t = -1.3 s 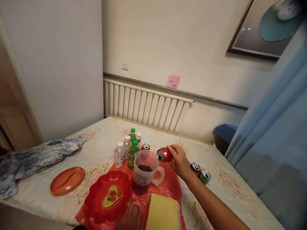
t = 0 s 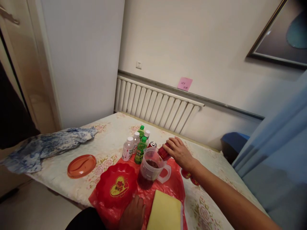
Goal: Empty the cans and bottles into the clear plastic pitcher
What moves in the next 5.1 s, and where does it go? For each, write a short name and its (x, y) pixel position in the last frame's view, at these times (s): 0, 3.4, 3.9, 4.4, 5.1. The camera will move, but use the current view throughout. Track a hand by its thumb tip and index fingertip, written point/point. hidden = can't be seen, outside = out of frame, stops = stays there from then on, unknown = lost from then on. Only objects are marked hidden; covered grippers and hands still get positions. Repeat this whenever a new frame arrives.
green drink can: (210, 181) (210, 181) (208, 188) (206, 196) (182, 159)
right hand: (169, 151)/(163, 146) (212, 190)/(215, 187) unknown

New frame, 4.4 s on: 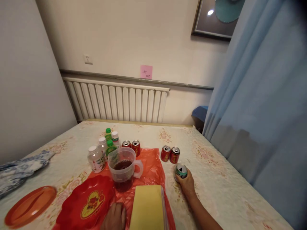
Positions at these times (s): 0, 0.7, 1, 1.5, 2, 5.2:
green drink can: (181, 172) (147, 151) (133, 150) (127, 151) (125, 152) hidden
right hand: (177, 174)/(183, 167) (149, 156)/(148, 144) (138, 153)/(132, 143) (131, 149)/(123, 147) (129, 151)/(121, 149) (175, 162)/(179, 157)

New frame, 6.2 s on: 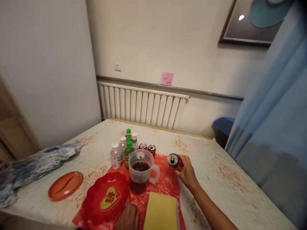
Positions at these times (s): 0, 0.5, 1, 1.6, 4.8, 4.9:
red drink can: (176, 162) (152, 156) (149, 155) (149, 156) (159, 153) (159, 153)
red drink can: (181, 165) (181, 165) (181, 165) (181, 165) (170, 155) (165, 153)
right hand: (177, 168)/(177, 156) (157, 156)/(152, 147) (154, 154)/(147, 149) (154, 154)/(146, 149) (171, 161)/(172, 150) (169, 159)/(167, 148)

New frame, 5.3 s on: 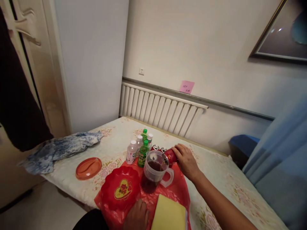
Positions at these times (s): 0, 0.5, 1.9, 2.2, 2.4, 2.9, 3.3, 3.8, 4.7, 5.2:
red drink can: (170, 156) (168, 155) (174, 156) (178, 168) (175, 168) (168, 167) stops
left hand: (144, 209)/(146, 208) (144, 209)/(146, 209) (144, 208)/(146, 210) (144, 208)/(146, 210) (144, 208)/(145, 209) (144, 207)/(146, 209) (145, 206)/(146, 211) (174, 218)/(172, 227) (172, 208)/(173, 228) (171, 208)/(173, 229)
right hand: (178, 156)/(172, 148) (175, 153)/(167, 147) (178, 162)/(176, 150) (173, 172)/(175, 164) unknown

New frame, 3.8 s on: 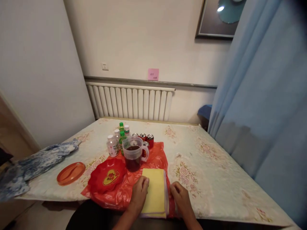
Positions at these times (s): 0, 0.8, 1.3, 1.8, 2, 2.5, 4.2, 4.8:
red drink can: (145, 149) (145, 149) (145, 149) (145, 149) (145, 149) (145, 149) (142, 147) (155, 151)
left hand: (148, 178)/(148, 185) (148, 174)/(152, 186) (148, 174)/(152, 187) (148, 174)/(152, 186) (148, 174)/(152, 186) (147, 175)/(151, 186) (141, 180)/(144, 179) (141, 180)/(144, 179)
right hand: (170, 184)/(171, 194) (172, 175)/(171, 191) (171, 175)/(170, 192) (171, 176)/(170, 193) (170, 176)/(170, 193) (168, 176)/(167, 193) (141, 148)/(143, 146) (153, 154)/(157, 146)

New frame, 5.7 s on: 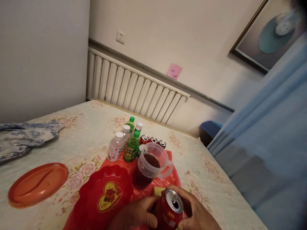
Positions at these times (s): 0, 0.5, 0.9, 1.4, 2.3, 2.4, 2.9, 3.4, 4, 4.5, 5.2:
red drink can: (169, 210) (160, 201) (157, 200) (157, 195) (158, 196) (158, 196) (155, 198) (138, 190) (126, 170) (123, 170) (125, 167)
clear plastic pitcher: (149, 165) (149, 165) (149, 165) (149, 165) (149, 165) (149, 165) (149, 165) (149, 165) (150, 166) (150, 165) (158, 166)
left hand: (158, 228)/(174, 205) (158, 228)/(163, 187) (156, 221)/(162, 184) (156, 220)/(160, 182) (157, 221)/(161, 183) (157, 221)/(162, 182) (156, 223)/(160, 185) (135, 210)/(144, 184) (126, 176)/(127, 156) (126, 175)/(127, 157) (128, 176)/(126, 155)
right hand: (180, 229)/(166, 189) (161, 218)/(165, 180) (161, 213)/(163, 178) (158, 206)/(167, 174) (158, 208)/(166, 175) (158, 208)/(166, 175) (155, 211)/(163, 176) (175, 168)/(174, 165) (171, 163)/(169, 173) (169, 163)/(168, 173) (178, 155)/(181, 168)

